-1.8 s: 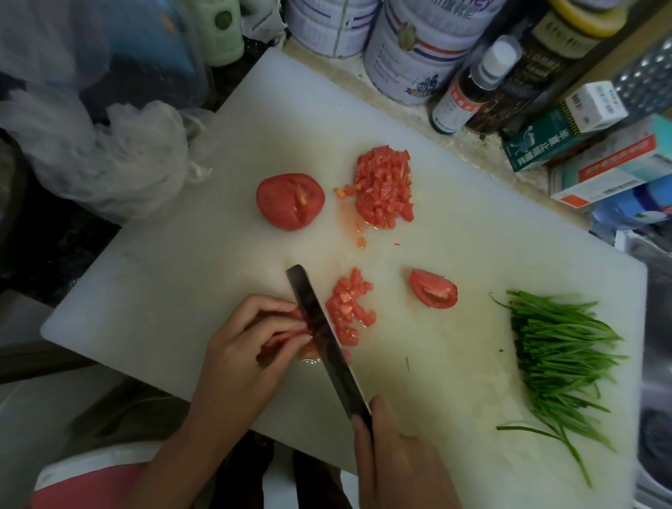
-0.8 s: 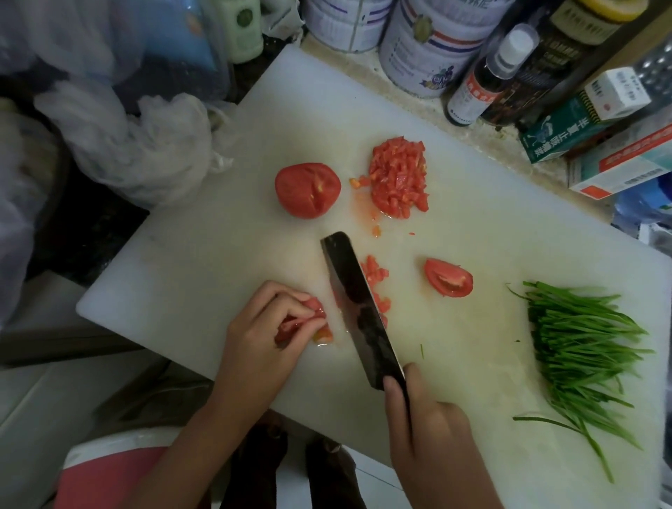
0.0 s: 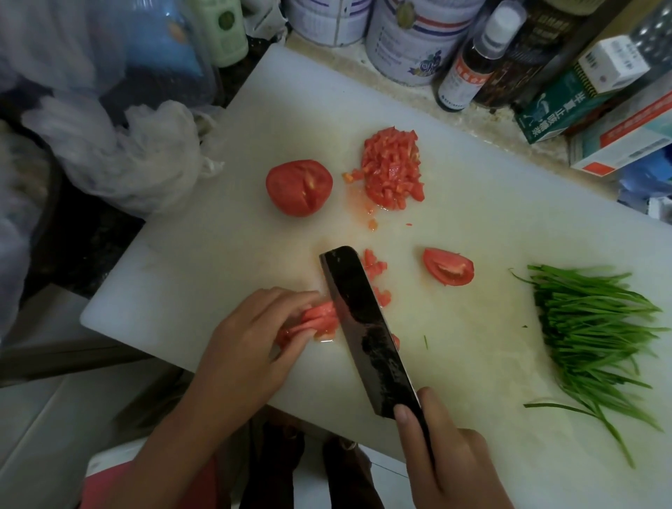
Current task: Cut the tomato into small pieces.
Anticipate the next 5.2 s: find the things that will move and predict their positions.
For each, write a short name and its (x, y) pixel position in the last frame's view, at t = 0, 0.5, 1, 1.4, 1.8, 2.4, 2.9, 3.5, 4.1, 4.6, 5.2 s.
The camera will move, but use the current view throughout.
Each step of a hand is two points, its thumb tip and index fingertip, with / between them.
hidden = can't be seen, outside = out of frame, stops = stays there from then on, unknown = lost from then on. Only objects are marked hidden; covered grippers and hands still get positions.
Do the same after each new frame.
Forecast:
black kitchen knife: (371, 338) (362, 340) (371, 334) (361, 340) (341, 314) (368, 329) (349, 344) (349, 339) (355, 355) (360, 357) (352, 322)
bunch of cut tomato pieces: (312, 321) (310, 325) (314, 321) (315, 322) (315, 321) (312, 319) (311, 326) (300, 318) (292, 314) (290, 314) (310, 320)
left hand: (313, 330)/(317, 295) (322, 336)/(314, 315) (325, 323)/(320, 312) (324, 324)/(319, 312) (327, 325)/(319, 313) (317, 326)/(315, 304) (315, 327)/(316, 316) (309, 318)/(311, 310) (302, 312)/(299, 314) (302, 312)/(295, 315) (316, 327)/(306, 294)
right hand: (390, 414)/(387, 431) (390, 396)/(392, 396) (406, 400)/(399, 415) (392, 397)/(396, 411) (363, 374)/(375, 380) (401, 393)/(404, 389) (375, 403)/(379, 414) (358, 401)/(367, 401) (378, 402)/(385, 412) (386, 403)/(396, 418) (377, 377)/(394, 385)

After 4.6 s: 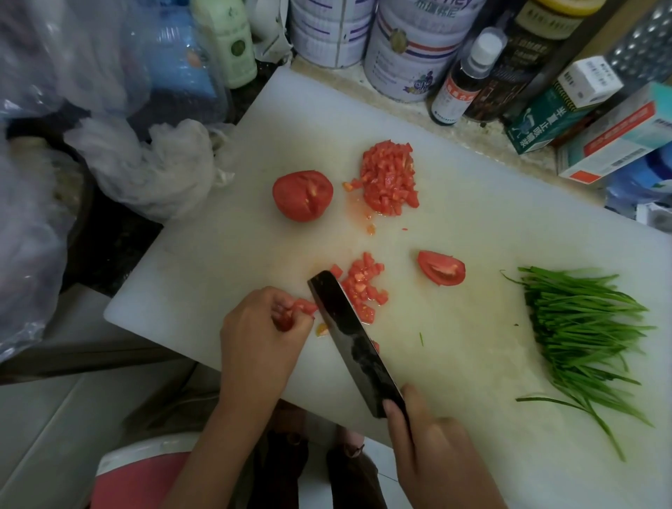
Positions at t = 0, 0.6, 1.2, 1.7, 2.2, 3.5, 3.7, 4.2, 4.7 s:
black kitchen knife: (358, 349) (350, 317) (374, 341) (345, 332) (339, 324) (321, 316) (350, 359) (320, 313) (315, 304)
bunch of cut tomato pieces: (294, 312) (312, 317) (319, 319) (311, 322) (315, 315) (303, 312) (301, 309) stops
left hand: (305, 309)/(299, 312) (318, 324)/(308, 293) (323, 333)/(313, 307) (315, 326)/(308, 312) (307, 321)/(305, 312) (292, 323)/(291, 310) (289, 317)/(290, 308) (282, 314)/(285, 305) (283, 309)/(286, 307)
right hand: (382, 390)/(392, 407) (373, 367)/(389, 375) (414, 384)/(416, 391) (374, 378)/(381, 394) (362, 371)/(375, 380) (343, 371)/(356, 377) (383, 392)/(393, 418) (355, 379)/(364, 374) (347, 345)/(354, 345)

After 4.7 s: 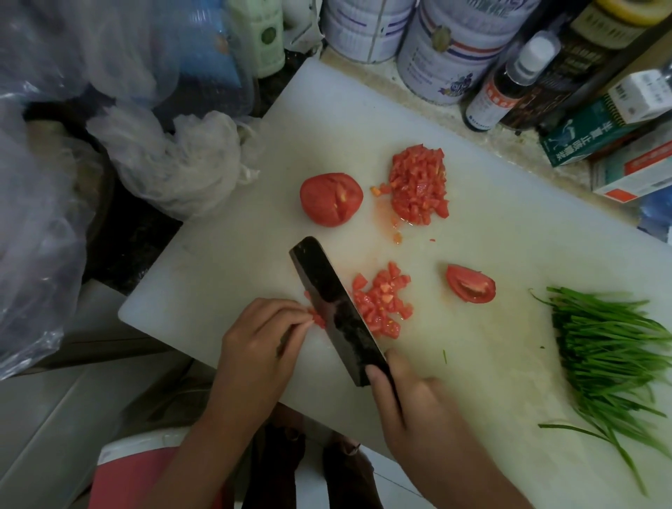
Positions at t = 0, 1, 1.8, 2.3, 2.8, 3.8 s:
black kitchen knife: (341, 317) (338, 337) (456, 320) (423, 321) (459, 305) (524, 208)
bunch of cut tomato pieces: (316, 315) (370, 303) (370, 303) (380, 281) (408, 246) (435, 168)
left hand: (305, 318)/(306, 316) (301, 313)/(302, 317) (346, 306)/(323, 281) (397, 273)/(369, 248) (437, 230)/(418, 201) (440, 141)/(436, 117)
right hand: (375, 364)/(380, 362) (359, 391)/(373, 404) (478, 369)/(480, 374) (445, 360)/(403, 341) (460, 330)/(431, 334) (536, 243)/(525, 252)

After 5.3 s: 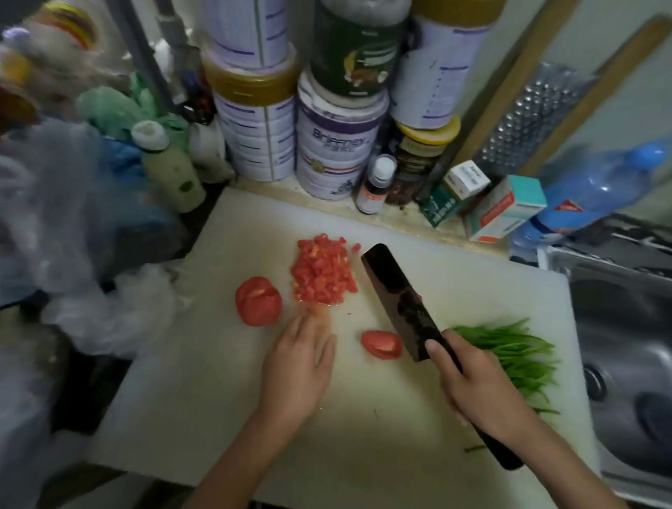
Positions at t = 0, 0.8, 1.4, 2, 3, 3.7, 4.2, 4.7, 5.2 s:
black kitchen knife: (418, 323) (426, 339) (400, 344) (357, 359) (341, 363) (341, 367) (343, 365) (341, 378) (326, 374)
tomato wedge: (381, 344) (378, 342) (361, 343) (312, 353) (310, 348) (307, 348) (309, 364) stops
left hand: (334, 336)/(323, 331) (388, 353)/(364, 325) (369, 356)/(349, 322) (321, 373)/(298, 333) (319, 367)/(304, 329) (321, 364)/(309, 326) (319, 384)/(303, 341) (315, 377)/(300, 339) (311, 375)/(301, 346)
right hand: (425, 341)/(430, 359) (463, 372)/(454, 378) (436, 378)/(429, 380) (390, 400)/(386, 396) (367, 413)/(363, 394) (355, 406)/(363, 395) (384, 431)/(371, 389) (361, 412)/(368, 415) (346, 431)/(360, 398)

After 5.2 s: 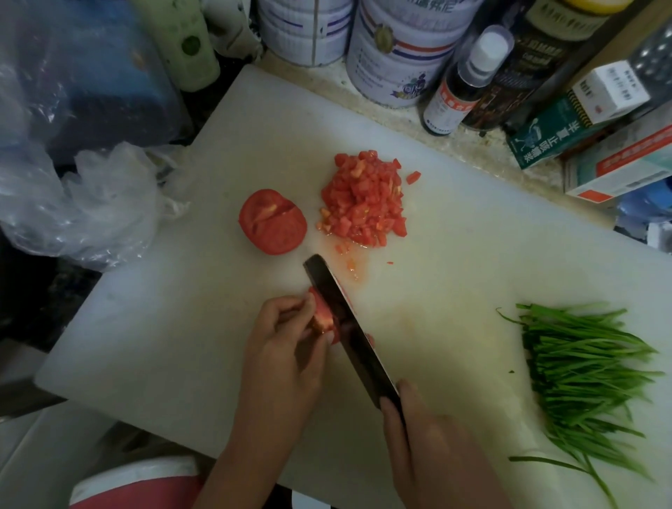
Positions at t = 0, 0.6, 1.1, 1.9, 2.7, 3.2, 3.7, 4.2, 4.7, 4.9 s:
black kitchen knife: (355, 338) (361, 351) (368, 333) (360, 340) (351, 324) (360, 338) (346, 359) (343, 355) (334, 352) (325, 333)
tomato wedge: (323, 314) (324, 312) (326, 310) (322, 314) (306, 311) (287, 312) (310, 326) stops
left hand: (329, 333)/(321, 293) (324, 333)/(316, 290) (323, 330)/(320, 278) (331, 332)/(325, 288) (306, 333)/(313, 290) (293, 330)/(297, 296) (300, 333)/(307, 308) (308, 336)/(311, 309) (299, 337)/(304, 320) (302, 341)/(305, 324)
right hand: (381, 433)/(393, 374) (373, 417)/(388, 425) (380, 398)/(391, 390) (382, 402)/(385, 410) (381, 377)/(385, 368) (388, 407)/(389, 403) (383, 442)/(367, 399) (361, 416)/(357, 432) (344, 414)/(349, 427) (330, 382)/(351, 393)

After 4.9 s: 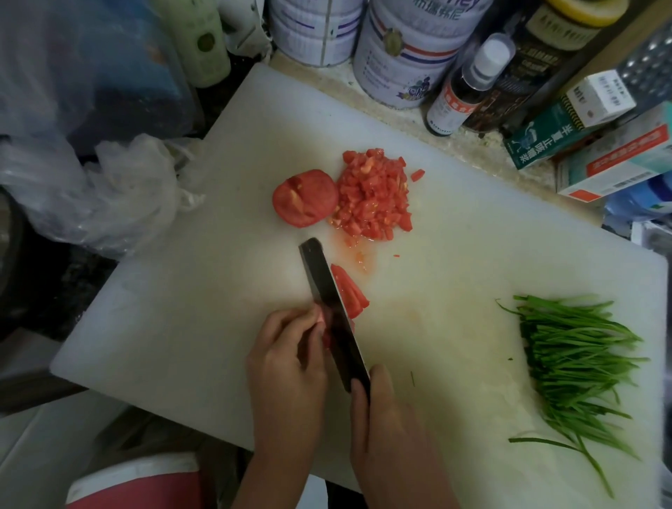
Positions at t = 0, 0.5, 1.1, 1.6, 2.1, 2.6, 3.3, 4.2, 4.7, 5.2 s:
black kitchen knife: (337, 321) (352, 353) (432, 346) (416, 329) (462, 319) (439, 326) (404, 344) (388, 344) (398, 340) (381, 349)
tomato wedge: (326, 317) (323, 315) (334, 306) (337, 295) (342, 288) (344, 300) (341, 320) (343, 319) (336, 320) (336, 328)
left hand: (313, 330)/(317, 313) (319, 337)/(314, 299) (339, 342)/(315, 298) (333, 320)/(318, 282) (356, 296)/(331, 270) (342, 320)/(347, 287) (344, 333)/(333, 305) (336, 330)/(335, 315) (336, 334)/(331, 312) (331, 332)/(330, 316)
right hand: (345, 367)/(362, 379) (365, 404)/(377, 411) (451, 419)/(431, 441) (446, 373)/(453, 368) (508, 366)/(476, 363) (475, 357)/(477, 361) (446, 398)/(440, 399) (418, 390)/(429, 402) (435, 401)/(431, 379) (425, 391)/(429, 406)

